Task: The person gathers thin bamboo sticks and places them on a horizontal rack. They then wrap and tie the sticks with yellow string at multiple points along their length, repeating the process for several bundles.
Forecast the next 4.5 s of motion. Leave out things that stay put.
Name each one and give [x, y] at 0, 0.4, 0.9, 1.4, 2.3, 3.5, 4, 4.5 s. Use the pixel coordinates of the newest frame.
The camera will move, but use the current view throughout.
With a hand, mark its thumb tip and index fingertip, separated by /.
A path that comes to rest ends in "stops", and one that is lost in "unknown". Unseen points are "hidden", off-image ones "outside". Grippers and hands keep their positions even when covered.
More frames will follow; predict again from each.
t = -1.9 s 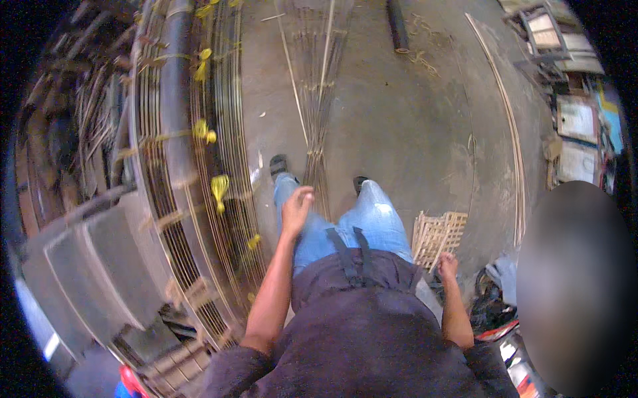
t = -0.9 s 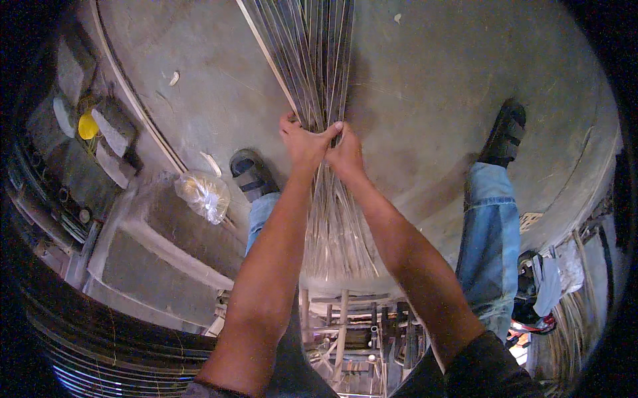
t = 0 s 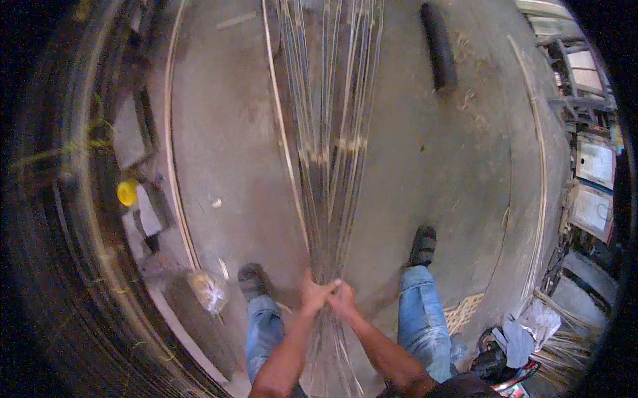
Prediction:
bundle of thin bamboo sticks: [325, 254] [389, 205] [378, 186] hidden hidden hidden hidden hidden
left hand: [340, 282]/[316, 269] [399, 222]/[368, 212] [392, 192]/[362, 181] [249, 339]/[245, 338] [131, 179]/[149, 172] unknown
right hand: [322, 291]/[329, 286] [390, 230]/[395, 227] [375, 206]/[377, 196] [454, 321]/[450, 321] [498, 66]/[499, 74] unknown

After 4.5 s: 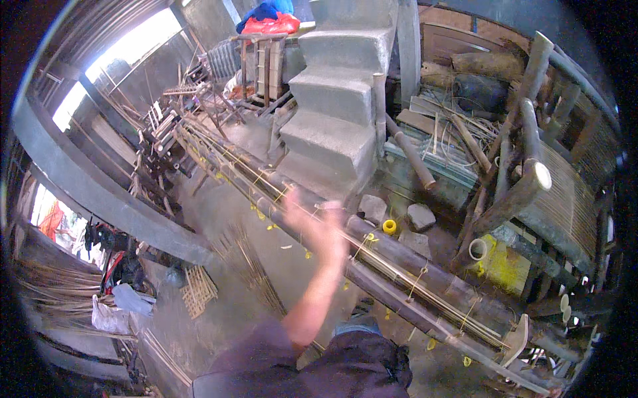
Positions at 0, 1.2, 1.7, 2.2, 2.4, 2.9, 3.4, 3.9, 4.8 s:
long thin bamboo strip: [374, 254] [414, 287] [432, 308] [376, 263] [374, 261] [429, 293] [434, 289] [439, 294] [450, 305]
left hand: [330, 204]/[293, 191] [389, 238]/[392, 210] [434, 301]/[418, 302] [436, 295]/[420, 290] [433, 290]/[424, 287] [432, 288]/[418, 286] [435, 291]/[418, 288] outside/[469, 392] [448, 301]/[435, 299]
right hand: [549, 390]/[553, 384] [555, 368]/[550, 363] [555, 370]/[540, 374] [461, 289]/[452, 287] [468, 287]/[447, 298] [544, 314]/[526, 319] [553, 314]/[538, 319] unknown

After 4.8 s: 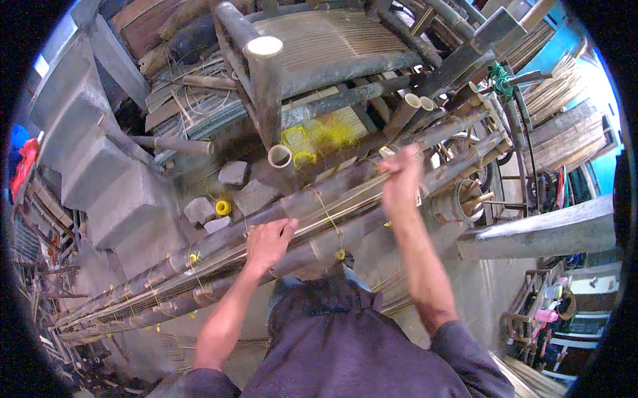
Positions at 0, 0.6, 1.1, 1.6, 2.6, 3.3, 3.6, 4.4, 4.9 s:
long thin bamboo strip: [299, 226] [292, 231] [186, 272] [286, 229] [308, 215] [277, 248] stops
yellow string hank: [340, 254] [340, 254] [340, 254] [340, 254] hidden [272, 212] [284, 195] [306, 162] [304, 180]
yellow string hank: hidden hidden hidden hidden hidden hidden [306, 185] [310, 275] hidden
left hand: [296, 223]/[289, 230] [289, 228]/[282, 229] [376, 324]/[352, 268] [294, 229]/[291, 227] [314, 219]/[311, 215] [325, 226]/[324, 222] [332, 229]/[332, 226] [294, 170]/[289, 174] [378, 203]/[380, 193]
right hand: [414, 150]/[397, 158] [390, 154]/[384, 153] [445, 140]/[430, 138] [416, 235]/[410, 230] [325, 267]/[321, 258] [286, 211]/[278, 206] [292, 159]/[296, 169] [355, 271]/[352, 261] [404, 223]/[401, 223]

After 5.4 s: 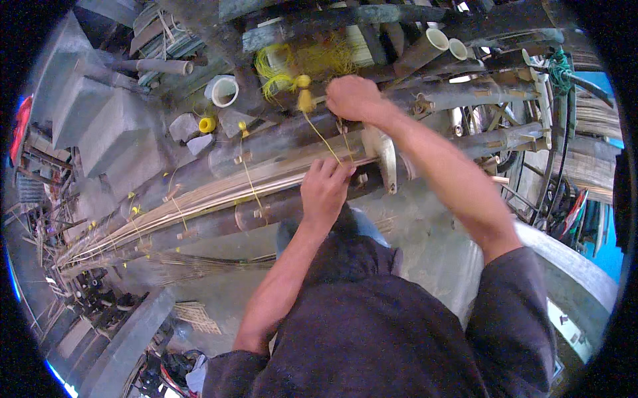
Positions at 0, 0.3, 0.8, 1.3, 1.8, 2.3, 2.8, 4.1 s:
yellow string hank: [304, 97] [304, 97] [343, 90] [214, 140] [214, 140] hidden hidden hidden
yellow string hank: [321, 100] [386, 313] [330, 211] hidden hidden hidden hidden hidden
yellow string hank: hidden hidden hidden hidden [121, 245] [193, 157] stops
yellow string hank: hidden hidden hidden hidden hidden [161, 155] [208, 297] hidden
left hand: [343, 181]/[350, 169] [340, 177]/[344, 168] [320, 80]/[318, 90] [170, 211]/[170, 202] [212, 236]/[206, 212] [197, 219]/[192, 214] [171, 203]/[175, 207] [150, 236]/[146, 229]
right hand: [316, 91]/[331, 90] [349, 216]/[351, 222] [327, 234]/[329, 230] [240, 269]/[241, 253] [124, 274]/[123, 262] [155, 156]/[169, 154] [194, 264]/[201, 262] [111, 266]/[109, 262]

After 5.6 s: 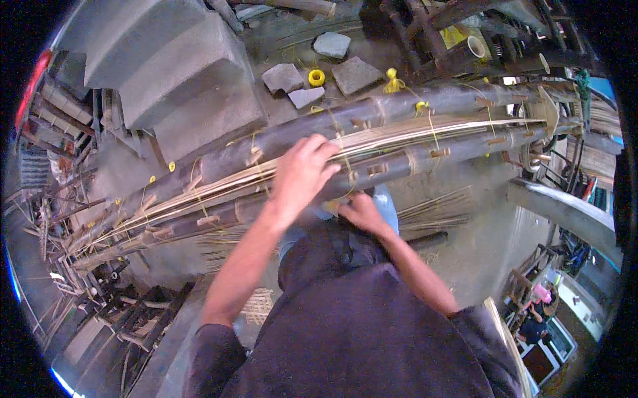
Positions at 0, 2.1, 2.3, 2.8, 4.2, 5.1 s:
yellow string hank: hidden [286, 222] [286, 222] [179, 202] [210, 132] [210, 132]
left hand: [334, 161]/[330, 148] [218, 156]/[219, 145] [248, 201]/[244, 187] [262, 174]/[258, 166] [201, 208]/[199, 195] [204, 200]/[202, 197]
right hand: [343, 213]/[341, 200] [381, 199]/[384, 184] [298, 245]/[303, 228] [194, 212]/[183, 203] [222, 249]/[225, 237] [182, 195]/[192, 201]

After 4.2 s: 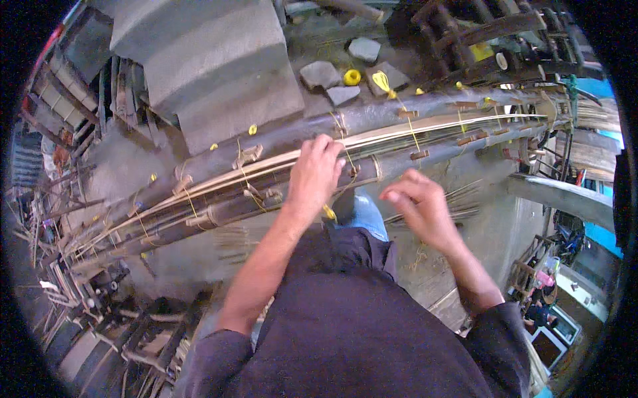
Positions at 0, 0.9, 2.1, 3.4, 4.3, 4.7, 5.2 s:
yellow string hank: hidden [347, 150] [349, 197] [349, 197] [349, 197] hidden hidden
yellow string hank: hidden hidden hidden [248, 254] [270, 217] hidden hidden
yellow string hank: hidden hidden hidden hidden hidden [190, 260] [166, 158]
yellow string hank: hidden hidden hidden [201, 150] [201, 150] [201, 150] [169, 115]
left hand: [342, 160]/[340, 147] [338, 154]/[336, 151] [254, 174]/[248, 166] [262, 200]/[263, 185] [163, 194]/[162, 185] [202, 192]/[201, 185] [204, 187]/[197, 183]
right hand: [378, 201]/[378, 189] [323, 142]/[330, 152] [137, 159]/[157, 154] [243, 245]/[256, 247] [241, 263]/[245, 231] [182, 245]/[180, 240] [173, 141]/[179, 149]

